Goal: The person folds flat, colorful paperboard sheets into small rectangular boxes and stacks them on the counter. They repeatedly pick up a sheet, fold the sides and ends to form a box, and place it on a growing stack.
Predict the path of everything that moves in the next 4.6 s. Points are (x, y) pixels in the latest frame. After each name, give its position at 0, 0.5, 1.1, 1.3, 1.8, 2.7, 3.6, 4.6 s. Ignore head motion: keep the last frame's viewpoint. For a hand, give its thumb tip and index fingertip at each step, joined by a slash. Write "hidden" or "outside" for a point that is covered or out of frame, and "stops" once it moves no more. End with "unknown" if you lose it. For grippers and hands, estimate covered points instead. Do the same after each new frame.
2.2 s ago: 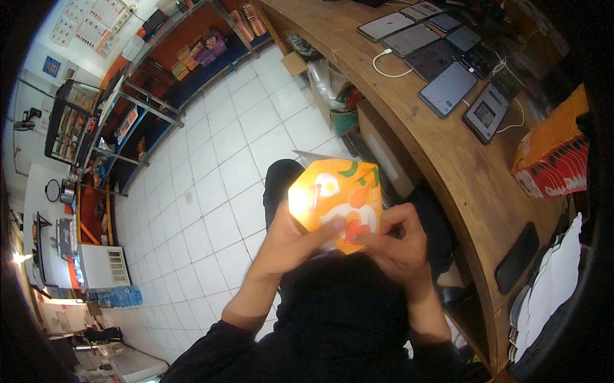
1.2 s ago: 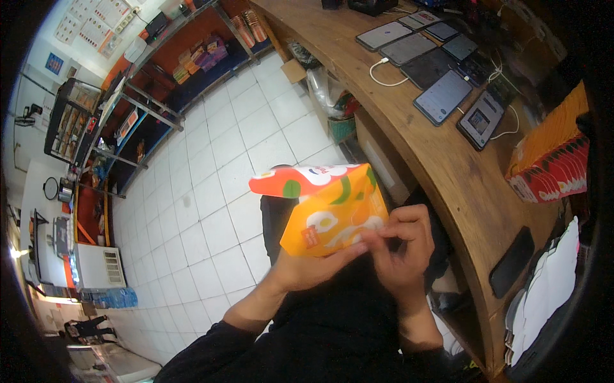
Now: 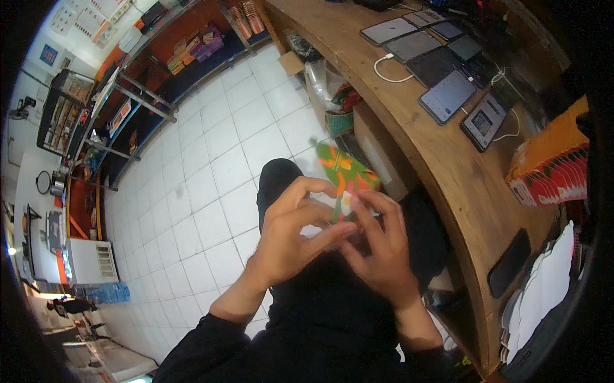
colorful paperboard box: (343, 187) (302, 184) (310, 195) (325, 190) (323, 203) (340, 207) hidden hidden
left hand: (345, 233)/(339, 221) (321, 258)/(325, 225) (313, 218)/(312, 196) (327, 223)/(332, 202) (330, 256)/(334, 217) (363, 251)/(358, 225) (428, 282)/(464, 236) unknown
right hand: (346, 238)/(357, 197) (328, 240)/(326, 224) (328, 232)/(341, 226) (346, 217)/(361, 223) (347, 241)/(366, 247) (348, 250)/(382, 175) unknown

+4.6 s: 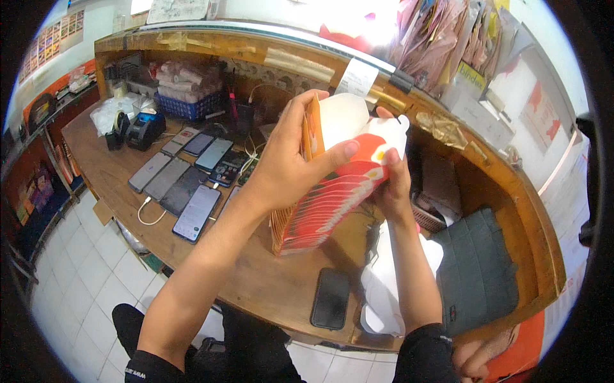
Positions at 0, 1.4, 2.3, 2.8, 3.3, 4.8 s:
colorful paperboard box: hidden (403, 276) (413, 263) outside (247, 346) (194, 355)
left hand: (356, 147)/(323, 98) (290, 228)/(275, 186) (252, 311)/(249, 275) outside/(291, 372) (213, 369)/(211, 350) (175, 337)/(186, 334)
right hand: (389, 148)/(377, 112) (375, 331)/(386, 303) (441, 291)/(442, 284) (387, 346)/(404, 326) (244, 339)/(245, 310) (213, 342)/(189, 336)

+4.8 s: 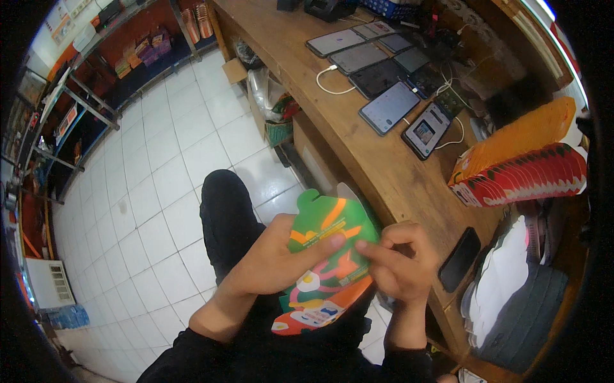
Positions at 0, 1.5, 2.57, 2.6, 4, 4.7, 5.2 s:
colorful paperboard box: (324, 260) (279, 242) (264, 213) (265, 213) (291, 261) (264, 202) (297, 195)
left hand: (343, 239)/(346, 237) (279, 236)/(291, 221) (286, 243)/(266, 210) (288, 244)/(255, 206) (292, 236)/(296, 223) (306, 222)/(303, 197) (289, 238)/(288, 228)
right hand: (372, 257)/(360, 243) (308, 245)/(319, 215) (292, 241)/(286, 218) (296, 244)/(288, 223) (330, 243)/(316, 237) (307, 231)/(319, 195) (314, 223)/(335, 181)

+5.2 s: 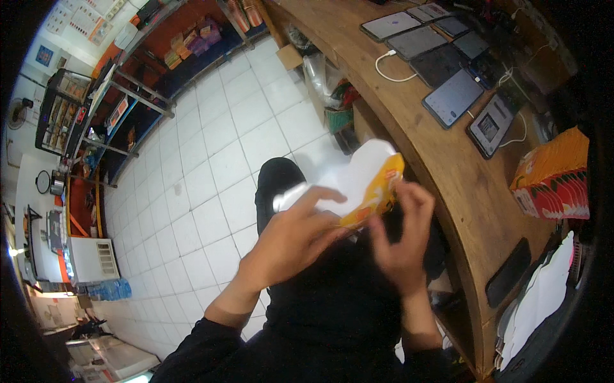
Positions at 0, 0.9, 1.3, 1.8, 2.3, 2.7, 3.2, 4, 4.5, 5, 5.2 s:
colorful paperboard box: (355, 190) (335, 171) (314, 199) (319, 191) (307, 194) (315, 183) (346, 248) (329, 169) (307, 198) (326, 193) (325, 191)
left hand: (343, 237)/(344, 226) (341, 247)/(290, 186) (325, 210)/(315, 187) (330, 209)/(323, 190) (347, 235)/(336, 197) (336, 230)/(339, 208) (296, 347)/(339, 282) (349, 228)/(348, 227) (310, 223)/(306, 183) (340, 217)/(333, 197) (335, 214)/(323, 187)
right hand: (371, 221)/(396, 178) (364, 231)/(363, 207) (337, 247)/(340, 229) (343, 218)/(358, 223) (350, 226)/(364, 219) (352, 224)/(364, 191) (373, 250)/(388, 235) (349, 223)/(361, 198) (348, 240)/(334, 230) (349, 216)/(364, 221) (354, 211)/(367, 221)

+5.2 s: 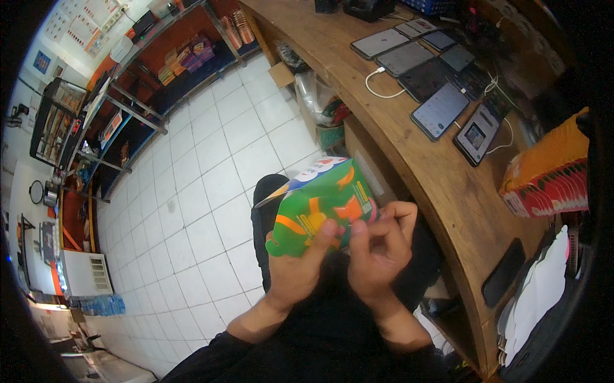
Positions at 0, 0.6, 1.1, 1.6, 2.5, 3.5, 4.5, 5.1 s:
colorful paperboard box: (321, 204) (337, 206) (342, 231) (454, 291) hidden hidden hidden hidden
colorful paperboard box: hidden hidden hidden hidden hidden hidden (543, 293) (559, 290)
left hand: (331, 226)/(319, 200) (365, 246)/(360, 216) (373, 282)/(360, 252) (390, 344)/(419, 209) unknown
right hand: (350, 222)/(362, 231) (365, 233)/(388, 204) (353, 264)/(386, 195) (427, 346)/(494, 244) unknown

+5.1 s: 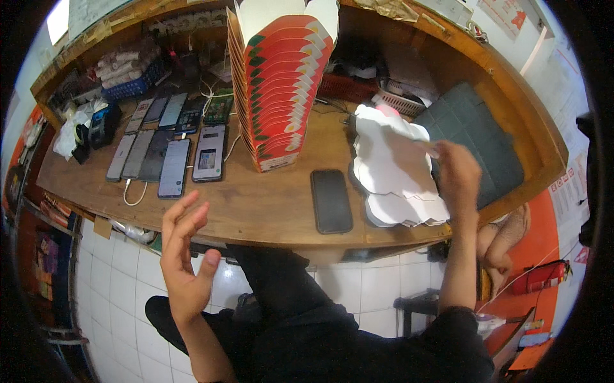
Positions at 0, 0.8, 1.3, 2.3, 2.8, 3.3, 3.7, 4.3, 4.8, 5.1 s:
colorful paperboard box: (398, 146) (239, 256) (191, 300) (198, 299) (211, 312) (157, 298) (147, 319) (181, 325) (183, 325) (176, 307)
left hand: (223, 253)/(203, 203) (221, 297)/(220, 278) (170, 315)/(145, 280) (187, 314)/(194, 285) (211, 354)/(208, 311) (166, 326)/(159, 322) (175, 328)/(155, 322) (175, 321)/(170, 308) (166, 321)/(163, 305) (186, 315)/(169, 293)
right hand: (441, 153)/(441, 144) (244, 286)/(227, 262) (217, 281)/(222, 276) (223, 296)/(197, 281) (209, 276)/(217, 270) (209, 300)/(191, 269) (183, 322)/(172, 314) (197, 305)/(170, 307) (203, 308)/(177, 300) (197, 312)/(177, 287)

